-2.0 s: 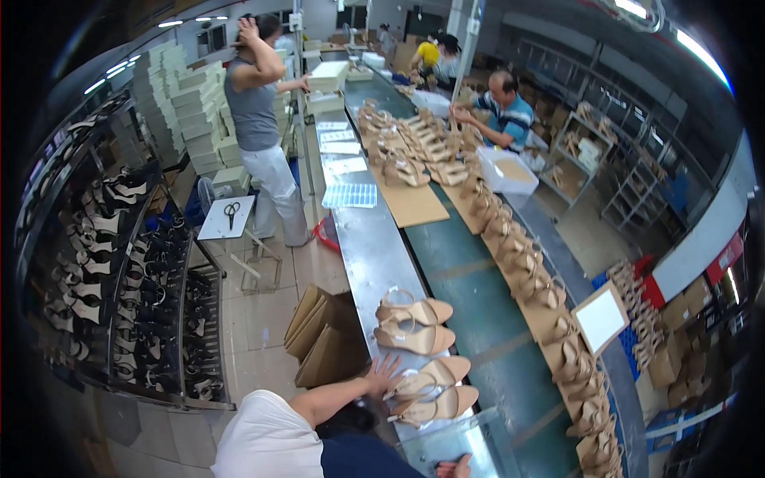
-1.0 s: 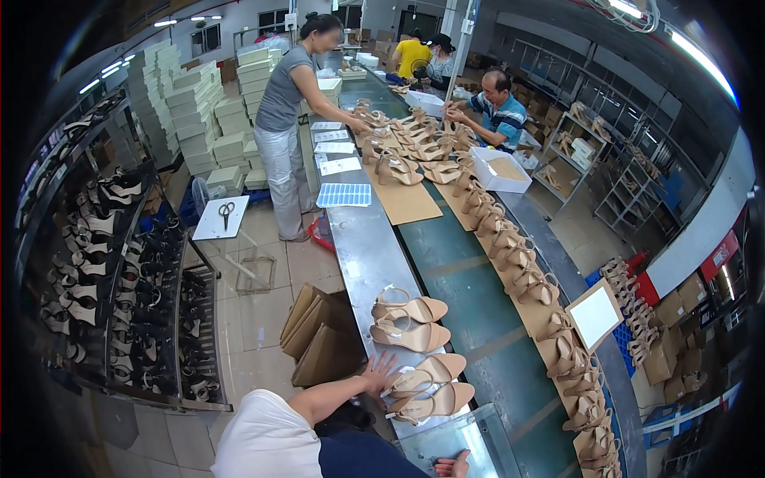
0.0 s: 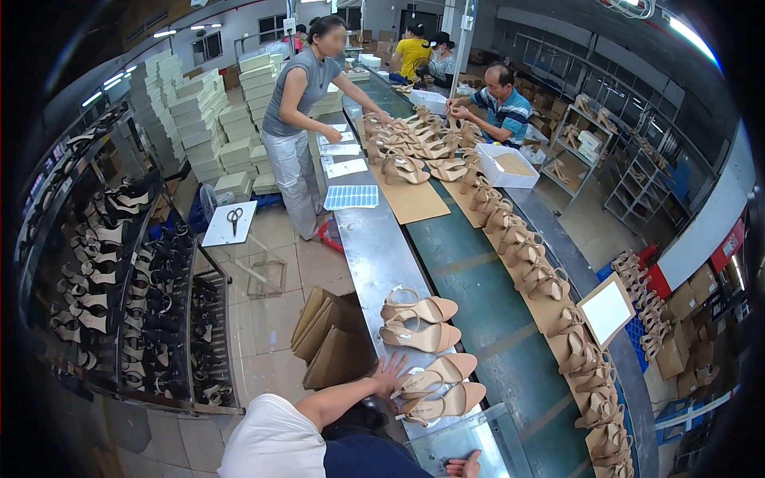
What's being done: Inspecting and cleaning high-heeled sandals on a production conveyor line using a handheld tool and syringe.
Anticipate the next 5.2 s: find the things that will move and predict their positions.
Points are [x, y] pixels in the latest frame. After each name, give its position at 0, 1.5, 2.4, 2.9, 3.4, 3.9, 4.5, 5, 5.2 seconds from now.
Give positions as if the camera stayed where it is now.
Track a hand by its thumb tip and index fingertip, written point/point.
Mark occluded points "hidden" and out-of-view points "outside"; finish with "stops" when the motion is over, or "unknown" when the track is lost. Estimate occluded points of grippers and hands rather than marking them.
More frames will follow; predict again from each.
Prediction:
left hand: [391, 411]/[412, 373] [392, 411]/[412, 371] [386, 408]/[404, 375] [391, 410]/[408, 373] [384, 405]/[400, 369] [370, 402]/[396, 380] [385, 408]/[405, 371] stops

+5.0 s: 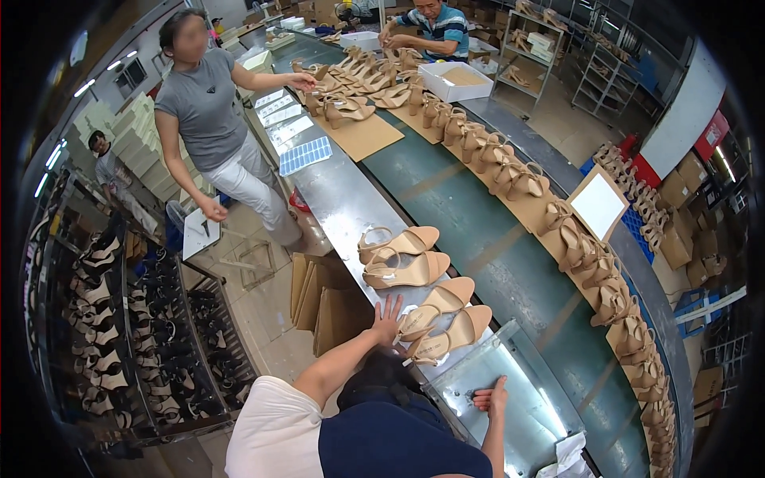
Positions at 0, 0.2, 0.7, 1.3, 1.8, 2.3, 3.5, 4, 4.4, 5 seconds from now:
beige block-heel sandal: [438, 306] [438, 306] [438, 306] [438, 306] [438, 306] [438, 306] [438, 306] [438, 306] [438, 306] [469, 309]
beige block-heel sandal: [453, 335] [453, 335] [453, 335] [453, 335] [453, 335] [453, 335] [453, 335] [453, 335] [453, 335] [492, 342]
left hand: [400, 356]/[406, 314] [398, 355]/[403, 314] [398, 354]/[401, 312] [397, 350]/[403, 310] [397, 353]/[402, 312] [394, 356]/[401, 311] [394, 350]/[405, 315] [387, 336]/[399, 314] [409, 300]/[407, 310] [451, 326]/[463, 313]

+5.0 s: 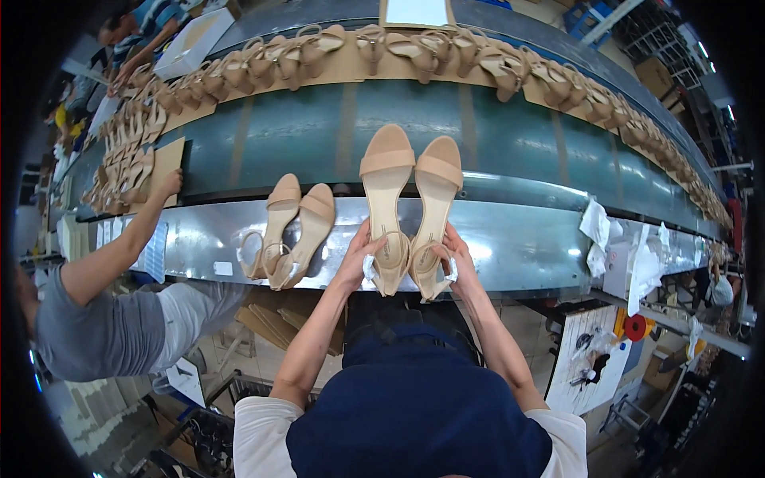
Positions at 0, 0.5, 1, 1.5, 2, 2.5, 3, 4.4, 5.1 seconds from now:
beige block-heel sandal: [385, 209] [482, 233] [507, 258] [504, 251] [514, 230] [515, 231] [526, 241] [533, 196] [523, 202]
beige block-heel sandal: [435, 215] [528, 240] [559, 265] [560, 260] [565, 243] [564, 247] [563, 242] [579, 206] [586, 215]
left hand: [386, 242]/[384, 216] [473, 250]/[479, 240] [497, 251]/[520, 251] [493, 244]/[520, 246] [503, 261]/[495, 229] [508, 277]/[501, 227] [522, 275]/[514, 238] [539, 222]/[511, 190] [526, 241]/[501, 202]
right hand: [433, 247]/[437, 219] [528, 260]/[522, 238] [566, 258]/[538, 250] [562, 255]/[537, 244] [555, 270]/[557, 236] [550, 262]/[569, 244] [548, 264]/[564, 246] [575, 224]/[571, 206] [589, 229]/[577, 214]

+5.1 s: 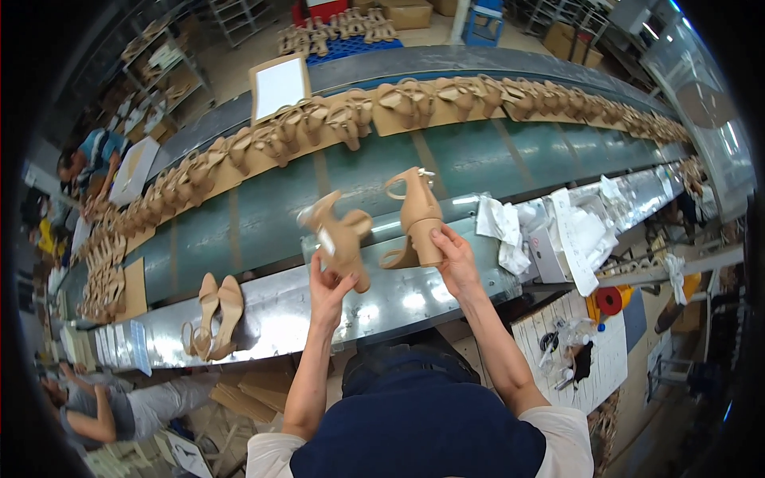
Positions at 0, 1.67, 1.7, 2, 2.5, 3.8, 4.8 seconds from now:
beige block-heel sandal: [339, 241] [335, 265] stops
beige block-heel sandal: [417, 221] [388, 258] [388, 257] [397, 250] [400, 251] [431, 262] [431, 262]
left hand: [356, 276]/[333, 248] [399, 309]/[388, 278] [398, 308]/[386, 276] [407, 298]/[398, 275] [407, 301]/[403, 284] unknown
right hand: [435, 233]/[432, 222] [537, 377]/[533, 382] [536, 376]/[534, 379] [559, 336]/[561, 339] [555, 332]/[554, 333] [505, 254]/[491, 260] [382, 332]/[378, 353]

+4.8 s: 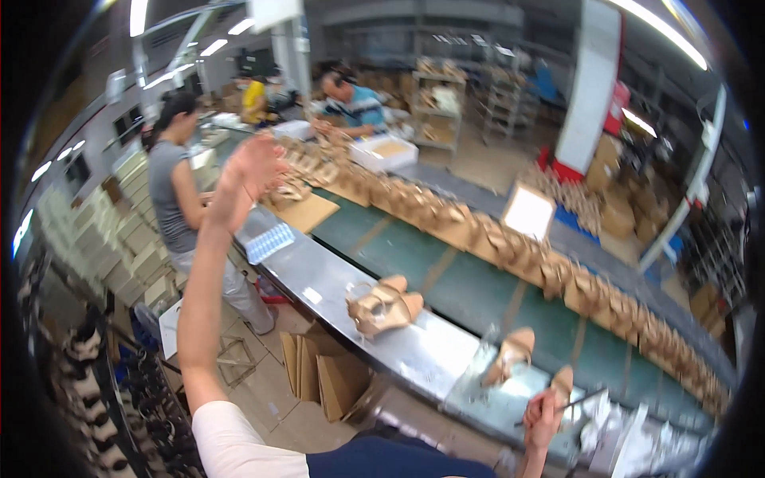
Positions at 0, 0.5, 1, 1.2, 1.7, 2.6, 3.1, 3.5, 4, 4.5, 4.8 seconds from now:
beige block-heel sandal: [558, 392] [558, 392] [590, 418] [564, 421] [519, 433] [502, 438] [488, 432] [496, 430] [484, 439] stops
dark metal rod tool: [564, 405] [596, 470] [600, 448] [599, 432] [546, 429] [577, 418] [546, 415] [536, 413] [509, 429] stops
left hand: [246, 154]/[269, 138] [512, 430]/[527, 417] [573, 438]/[582, 423] [571, 420]/[569, 414] [540, 418]/[532, 431] [525, 425]/[516, 438] [524, 413]/[519, 423] [531, 409]/[524, 423] [523, 414]/[512, 430] stops
right hand: [553, 391]/[537, 404] [589, 459]/[571, 465] [593, 463]/[583, 462] [595, 446]/[589, 443] [556, 443]/[559, 427] [575, 430]/[585, 414] [552, 431]/[552, 420] [542, 426]/[546, 411] [521, 440]/[519, 431] stops

